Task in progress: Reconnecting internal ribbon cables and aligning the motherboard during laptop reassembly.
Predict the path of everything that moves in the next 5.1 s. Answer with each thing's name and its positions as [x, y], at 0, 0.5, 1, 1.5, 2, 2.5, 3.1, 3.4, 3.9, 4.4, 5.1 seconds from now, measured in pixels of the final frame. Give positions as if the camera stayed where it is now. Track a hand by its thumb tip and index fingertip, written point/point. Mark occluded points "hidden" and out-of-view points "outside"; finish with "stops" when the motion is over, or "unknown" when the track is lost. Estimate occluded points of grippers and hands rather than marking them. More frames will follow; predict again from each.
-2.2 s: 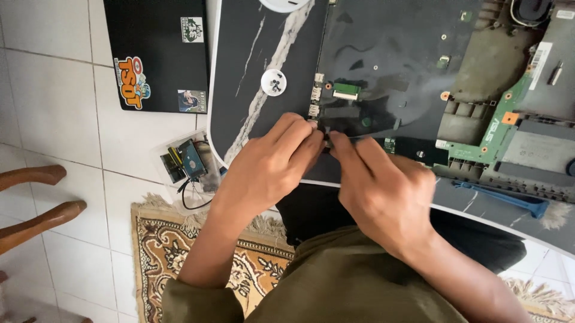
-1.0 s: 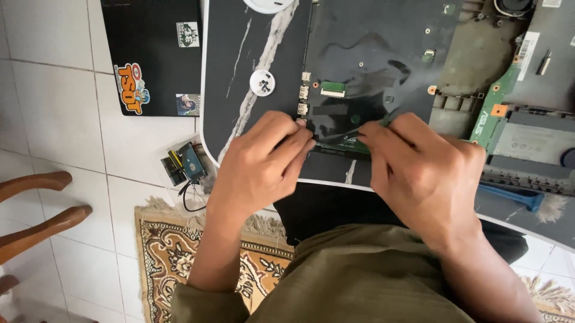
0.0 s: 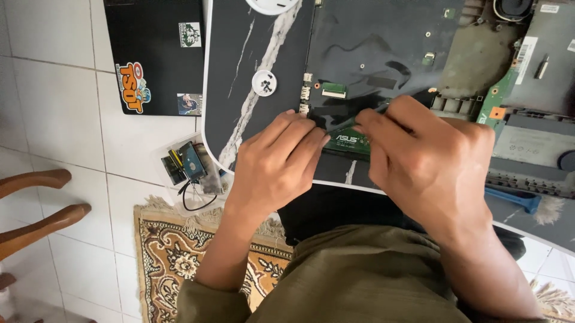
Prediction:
black plastic insulating sheet: [377, 65] [377, 58] [384, 59] [384, 57] [380, 64] [379, 63] [381, 66] [384, 66] [387, 61] [397, 33] [407, 20]
left hand: [319, 131]/[320, 137] [324, 129]/[318, 137] [326, 133]/[320, 138] [325, 132]/[321, 137] [328, 147]/[301, 130] [317, 141]/[310, 134] [308, 144]/[312, 136] [310, 139]/[315, 132] [319, 130]/[316, 116] [320, 66]/[318, 55] outside
right hand: [378, 109]/[363, 126] [378, 156]/[381, 151] [385, 160]/[351, 139] [402, 168]/[350, 138] [404, 168]/[353, 145] [401, 174]/[353, 151] [404, 173]/[354, 152] [404, 175]/[351, 147] [396, 169]/[347, 134] [406, 169]/[348, 134] [358, 160]/[385, 107]

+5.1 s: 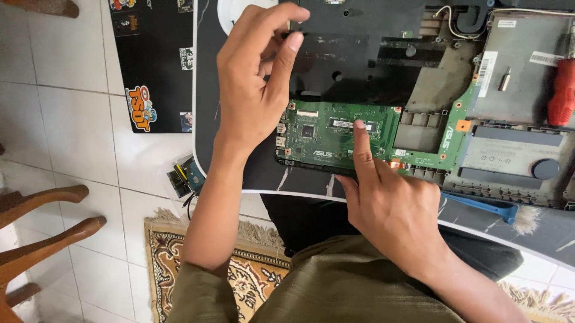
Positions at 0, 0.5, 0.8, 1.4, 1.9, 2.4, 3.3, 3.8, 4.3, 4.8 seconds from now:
black plastic insulating sheet: [355, 54] [352, 71] [353, 57] [355, 52] [359, 50] [358, 72] [363, 62] [365, 63] [371, 44] [375, 32]
left hand: [294, 33]/[308, 21] [347, 147]/[334, 80] [327, 106]/[330, 105] [338, 85]/[334, 79] [341, 78]/[330, 69] [330, 125]/[340, 111] [368, 111]/[372, 108] [373, 110]/[375, 106] [349, 98]/[363, 90] [359, 68]/[318, 97]
right hand: [338, 175]/[359, 125] [342, 176]/[374, 174] [339, 178]/[367, 116] [340, 178]/[367, 116] [342, 178]/[369, 116] [351, 178]/[373, 184] [348, 181]/[373, 195] [354, 180]/[370, 194] [345, 180]/[381, 110] [345, 180]/[376, 110]

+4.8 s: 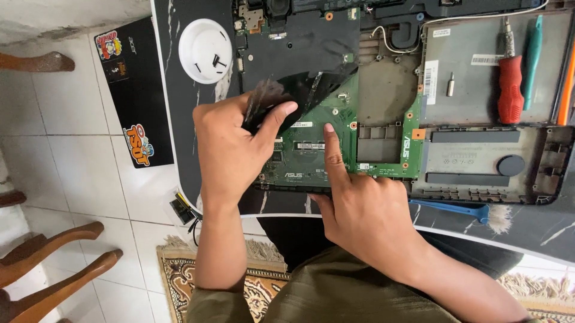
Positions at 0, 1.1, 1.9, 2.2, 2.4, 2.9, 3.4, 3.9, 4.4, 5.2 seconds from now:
black plastic insulating sheet: [301, 67] [299, 64] [301, 63] [299, 63] [297, 61] [294, 71] [292, 79] [294, 94] [293, 101] [294, 73]
left hand: [293, 100]/[262, 131] [291, 86]/[277, 95] [283, 79]/[280, 88] [282, 84]/[283, 90] [268, 95]/[287, 98] [251, 110]/[284, 102] [287, 130]/[285, 136] [338, 173]/[331, 126] [353, 212]/[325, 135] [262, 103]/[258, 105]
right hand: [316, 197]/[331, 129] [317, 197]/[317, 131] [317, 197]/[319, 130] [317, 196]/[318, 130] [316, 197]/[326, 130] [314, 197]/[331, 133] [315, 196]/[329, 137] [340, 210]/[358, 190] [341, 212]/[350, 154] [329, 211]/[347, 131]

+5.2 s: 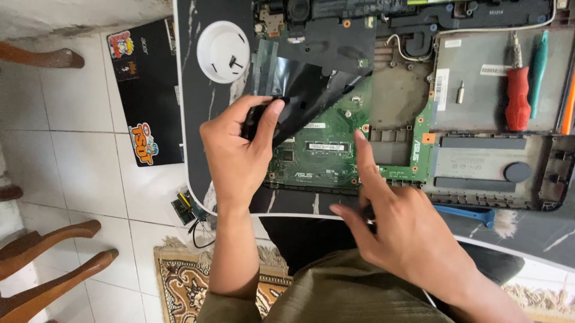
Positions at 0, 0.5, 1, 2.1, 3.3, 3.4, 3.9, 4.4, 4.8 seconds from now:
black plastic insulating sheet: [310, 76] [309, 98] [310, 96] [307, 104] [310, 103] [310, 104] [310, 103] [313, 103] [306, 110]
orange and black screwdriver: [370, 215] [420, 254] [419, 279] [396, 186] [402, 179] [402, 180] [400, 180] [402, 180] [405, 175]
left hand: [278, 103]/[274, 106] [327, 171]/[339, 133] [337, 185]/[344, 127] [334, 182]/[345, 144] [294, 125]/[264, 79] [295, 121]/[266, 78] [335, 138]/[306, 93] [297, 121]/[267, 96] [240, 112]/[237, 102]
right hand: [337, 211]/[358, 134] [379, 175]/[367, 116] [387, 186]/[360, 125] [359, 105]/[367, 93] [376, 100]/[369, 99] [375, 101]/[366, 101] [373, 102]/[368, 97] [365, 101]/[369, 95] [366, 96]/[373, 99]

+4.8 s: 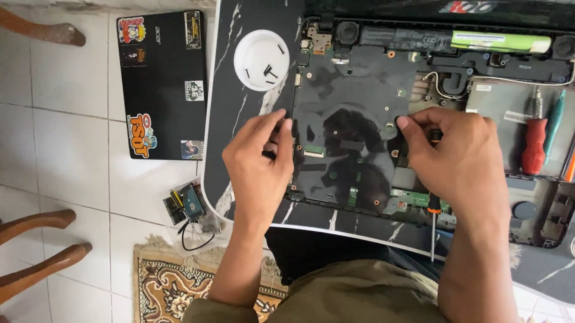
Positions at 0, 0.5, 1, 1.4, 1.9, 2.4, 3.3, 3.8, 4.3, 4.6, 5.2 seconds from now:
orange and black screwdriver: [434, 203] [434, 196] [430, 195] [458, 238] hidden hidden [450, 229] [492, 245] [492, 243] [481, 260] [490, 259]
left hand: [287, 122]/[285, 112] [291, 113]/[295, 118] [291, 111]/[291, 133] [291, 121]/[289, 113] [288, 135]/[287, 127] [288, 133]/[289, 126] [384, 192]/[386, 176] [391, 224]/[395, 196] [383, 190]/[393, 177] [370, 191]/[388, 190] [379, 216]/[386, 186]
right hand: [406, 124]/[409, 127] [404, 120]/[407, 130] [423, 123]/[413, 123] [429, 163]/[430, 158] [418, 199]/[421, 187] [450, 199]/[421, 192] [438, 195]/[420, 187] [454, 201]/[454, 199] [455, 203]/[452, 198] [519, 210]/[501, 209] [488, 266]/[480, 261]

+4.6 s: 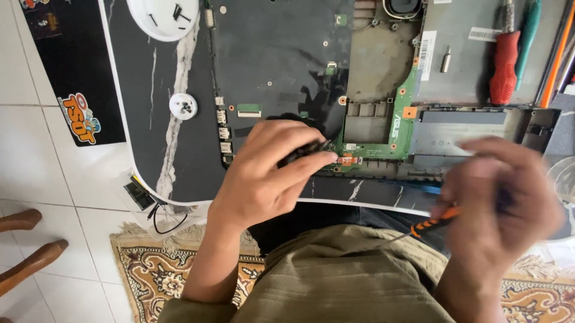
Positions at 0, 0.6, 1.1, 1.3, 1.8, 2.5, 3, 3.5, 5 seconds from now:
black plastic insulating sheet: [282, 76] [279, 81] [274, 87] stops
orange and black screwdriver: [440, 218] [439, 224] [411, 236] [413, 237] [432, 233] [410, 236] [409, 239] [429, 237] [428, 226]
left hand: [314, 156]/[331, 152] [326, 184]/[329, 147] [310, 168]/[331, 163] [325, 180]/[327, 150] [313, 167]/[322, 154] stops
right hand: [481, 156]/[463, 157] [436, 234]/[430, 226] [415, 226]/[445, 264] [414, 227]/[450, 261] [420, 236]/[416, 245] [408, 230]/[439, 263] [408, 235]/[442, 261] [452, 255]/[405, 218] [407, 226]/[487, 232]

